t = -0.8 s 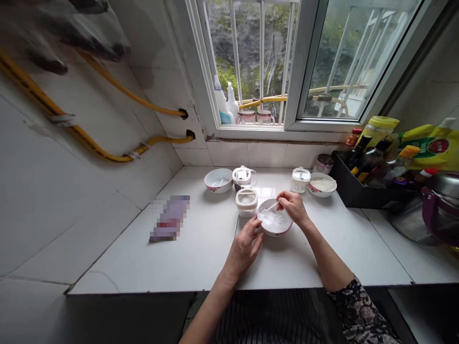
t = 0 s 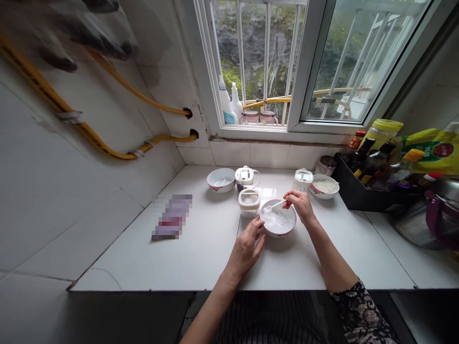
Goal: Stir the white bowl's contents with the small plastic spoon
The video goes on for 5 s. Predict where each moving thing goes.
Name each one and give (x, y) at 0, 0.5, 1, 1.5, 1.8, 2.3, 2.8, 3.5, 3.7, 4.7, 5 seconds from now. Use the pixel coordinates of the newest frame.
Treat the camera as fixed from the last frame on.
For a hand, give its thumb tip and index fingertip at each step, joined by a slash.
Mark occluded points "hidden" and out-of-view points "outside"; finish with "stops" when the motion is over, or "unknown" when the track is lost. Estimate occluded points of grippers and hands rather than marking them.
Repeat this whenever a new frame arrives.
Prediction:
small white plastic spoon: (276, 204) (259, 196) (275, 202) (276, 203) (277, 204) (279, 199) (258, 197) (273, 207) (276, 205) (271, 195) (257, 196)
right hand: (287, 198)/(284, 199) (270, 197)/(265, 199) (282, 196)/(278, 199) (284, 197)/(280, 200) (288, 196)/(284, 198) (289, 194)/(287, 195) (269, 198)/(263, 201) (282, 200)/(278, 202) (285, 198)/(282, 200) (281, 190)/(280, 191) (268, 196)/(262, 199)

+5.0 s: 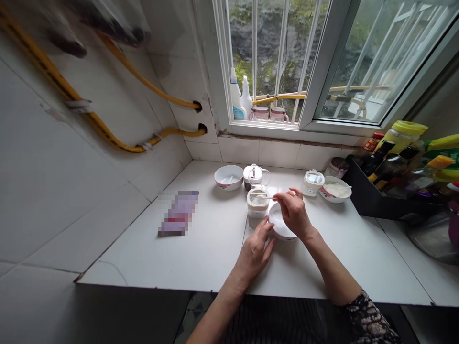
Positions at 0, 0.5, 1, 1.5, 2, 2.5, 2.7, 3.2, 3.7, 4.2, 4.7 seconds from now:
small white plastic spoon: (267, 198) (287, 207) (286, 209) (287, 206) (267, 196) (287, 208) (284, 210) (288, 206) (286, 209) (287, 207) (282, 192)
right hand: (278, 198)/(272, 201) (297, 200)/(293, 202) (296, 202)/(292, 203) (298, 200)/(295, 201) (281, 195)/(275, 197) (297, 201)/(293, 204) (293, 205)/(289, 207) (299, 199)/(296, 200) (295, 203)/(291, 204) (297, 200)/(295, 201) (295, 189)/(293, 190)

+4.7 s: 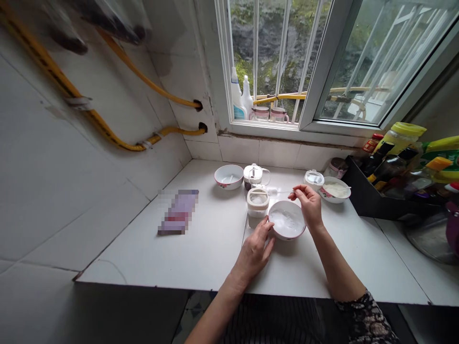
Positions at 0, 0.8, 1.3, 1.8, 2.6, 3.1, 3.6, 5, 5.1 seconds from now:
small white plastic spoon: (282, 192) (287, 205) (283, 208) (285, 208) (283, 197) (278, 192) (279, 212) (285, 209) (287, 208)
right hand: (295, 189)/(293, 190) (299, 198)/(297, 199) (294, 202)/(290, 204) (296, 202)/(292, 203) (294, 194)/(292, 194) (292, 192)/(287, 192) (288, 204)/(283, 208) (294, 205)/(290, 206) (297, 203)/(293, 203)

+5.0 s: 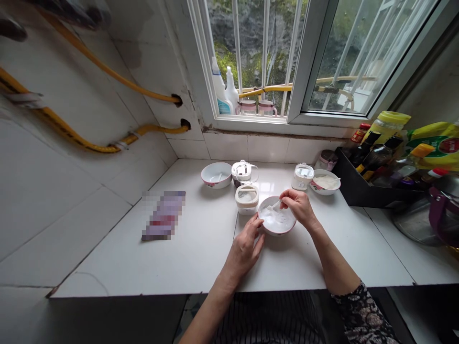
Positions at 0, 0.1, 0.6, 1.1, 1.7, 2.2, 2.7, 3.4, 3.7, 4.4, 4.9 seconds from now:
small white plastic spoon: (275, 204) (277, 203) (277, 203) (278, 202) (266, 188) (269, 187) (273, 207) (277, 198) (263, 188) (277, 203) (277, 202)
right hand: (284, 200)/(279, 201) (287, 198)/(283, 198) (286, 199)/(282, 200) (289, 196)/(285, 197) (277, 185)/(276, 185) (281, 185)/(278, 185) (281, 203)/(276, 205) (288, 193)/(285, 194) (274, 186)/(271, 186) (286, 197)/(281, 200) (287, 196)/(284, 197)

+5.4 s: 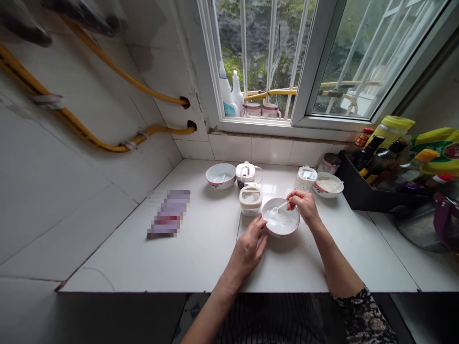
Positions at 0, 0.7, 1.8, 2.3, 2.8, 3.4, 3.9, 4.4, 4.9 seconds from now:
small white plastic spoon: (281, 205) (282, 204) (279, 197) (265, 192) (283, 209) (282, 207) (282, 203) (258, 195) (281, 206)
right hand: (291, 200)/(287, 201) (292, 197)/(289, 199) (289, 192)/(287, 193) (276, 192)/(270, 193) (291, 202)/(285, 206) (290, 201)/(285, 204) (292, 196)/(289, 198) (270, 196)/(263, 198) (289, 200)/(285, 203)

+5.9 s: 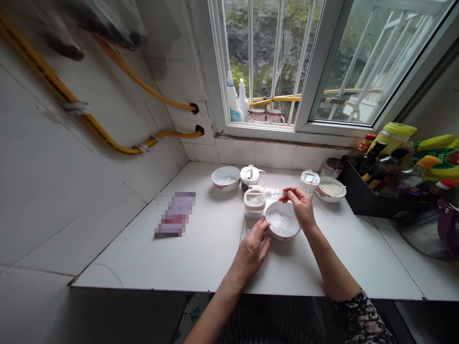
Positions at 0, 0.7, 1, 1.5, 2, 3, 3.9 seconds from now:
small white plastic spoon: (275, 194) (284, 208) (280, 210) (282, 208) (269, 193) (278, 211) (274, 191)
right hand: (287, 190)/(283, 191) (293, 201)/(289, 204) (290, 204)/(284, 207) (293, 201)/(289, 202) (280, 193)/(274, 193) (287, 205)/(283, 208) (287, 189)/(281, 190)

